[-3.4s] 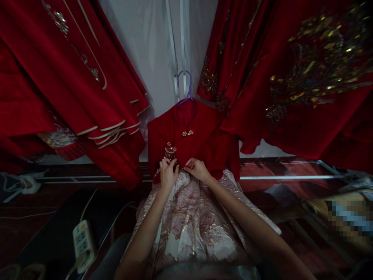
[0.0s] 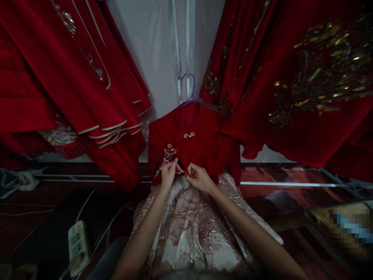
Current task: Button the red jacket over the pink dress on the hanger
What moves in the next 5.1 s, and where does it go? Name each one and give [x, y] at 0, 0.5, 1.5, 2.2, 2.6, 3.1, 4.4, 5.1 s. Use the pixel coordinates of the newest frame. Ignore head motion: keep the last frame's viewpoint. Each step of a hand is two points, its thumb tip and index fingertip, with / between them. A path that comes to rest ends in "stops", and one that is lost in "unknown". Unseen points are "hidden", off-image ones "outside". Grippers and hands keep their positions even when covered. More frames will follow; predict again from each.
red jacket with gold clasps: [192, 143] [193, 144] [197, 145] [198, 145] [191, 121] [195, 131] [232, 166] [232, 166]
pink brocade dress: [195, 216] [195, 216] [195, 216] [195, 216] [195, 216] [196, 204] stops
left hand: [177, 159]/[181, 168] [172, 150]/[173, 149] [192, 137]/[191, 135] [179, 132]/[177, 123] [151, 117]/[148, 113] unknown
right hand: [187, 177]/[190, 175] [188, 173]/[191, 172] [201, 180]/[203, 175] [183, 127]/[189, 121] [215, 121]/[224, 122] [232, 114]/[233, 127] [239, 128]/[237, 127] [237, 129]/[235, 128]

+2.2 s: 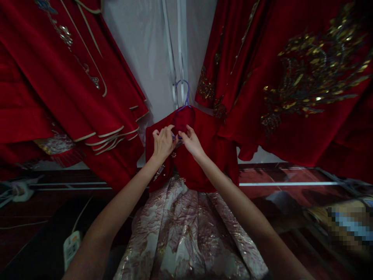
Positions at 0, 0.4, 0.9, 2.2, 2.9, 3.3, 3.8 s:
red jacket with gold clasps: [192, 149] [185, 126] [191, 135] [227, 169] stops
pink brocade dress: [189, 221] [189, 221] [191, 209] [193, 207] stops
left hand: [175, 136]/[173, 128] [148, 123]/[144, 119] unknown
right hand: [179, 132]/[185, 125] [210, 124]/[220, 125] [226, 118]/[228, 129] [234, 130]/[232, 130] [232, 132]/[230, 131] [246, 133]/[245, 132] [221, 119]/[220, 118]

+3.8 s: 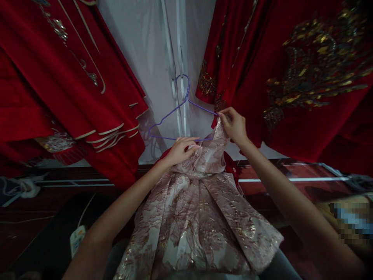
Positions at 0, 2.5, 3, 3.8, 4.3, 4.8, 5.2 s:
red jacket with gold clasps: [230, 165] [152, 167] [152, 170] [149, 164] [141, 154] [160, 147] [159, 144]
left hand: [198, 147]/[199, 149] [157, 150]/[158, 149] [157, 162]/[154, 162] [152, 146]/[149, 146] [153, 121]/[149, 123] [165, 115]/[165, 120] [166, 119]/[164, 124]
right hand: [223, 114]/[221, 113] [224, 112]/[226, 110] [224, 112]/[225, 111] [223, 112]/[225, 111] [226, 112]/[226, 108] [210, 117]/[212, 119] [191, 133]/[192, 133]

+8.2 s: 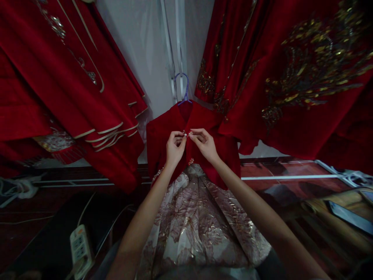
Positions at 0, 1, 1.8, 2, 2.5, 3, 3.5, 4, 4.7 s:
left hand: [186, 137]/[183, 135] [187, 137]/[189, 137] [182, 151]/[188, 150] [177, 157]/[176, 153] [174, 153]/[174, 152] [170, 150]/[170, 147] [172, 149]/[170, 146] [169, 160]/[169, 157] [176, 170]/[175, 167]
right hand: [192, 135]/[192, 131] [189, 135]/[189, 128] [195, 156]/[191, 147] [191, 155]/[189, 153] [178, 157]/[181, 151] [177, 147]/[179, 143] [177, 147]/[178, 144] [185, 157]/[184, 155] [181, 169]/[183, 167]

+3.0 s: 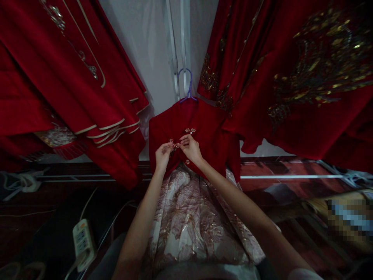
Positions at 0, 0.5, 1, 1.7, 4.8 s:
left hand: [172, 147]/[172, 144] [174, 147]/[172, 144] [171, 158]/[171, 154] [178, 168]/[177, 164] [166, 177]/[167, 176]
right hand: [179, 144]/[181, 140] [179, 144]/[180, 141] [187, 155]/[186, 152] [182, 167]/[185, 165] unknown

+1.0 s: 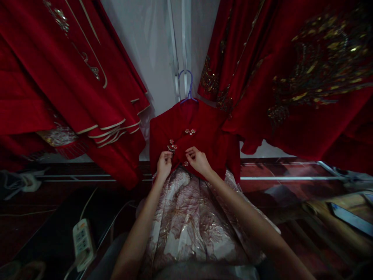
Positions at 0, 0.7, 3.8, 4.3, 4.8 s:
left hand: [171, 158]/[171, 154] [178, 168]/[177, 165] [166, 177]/[167, 176] stops
right hand: [187, 155]/[186, 153] [182, 167]/[185, 165] unknown

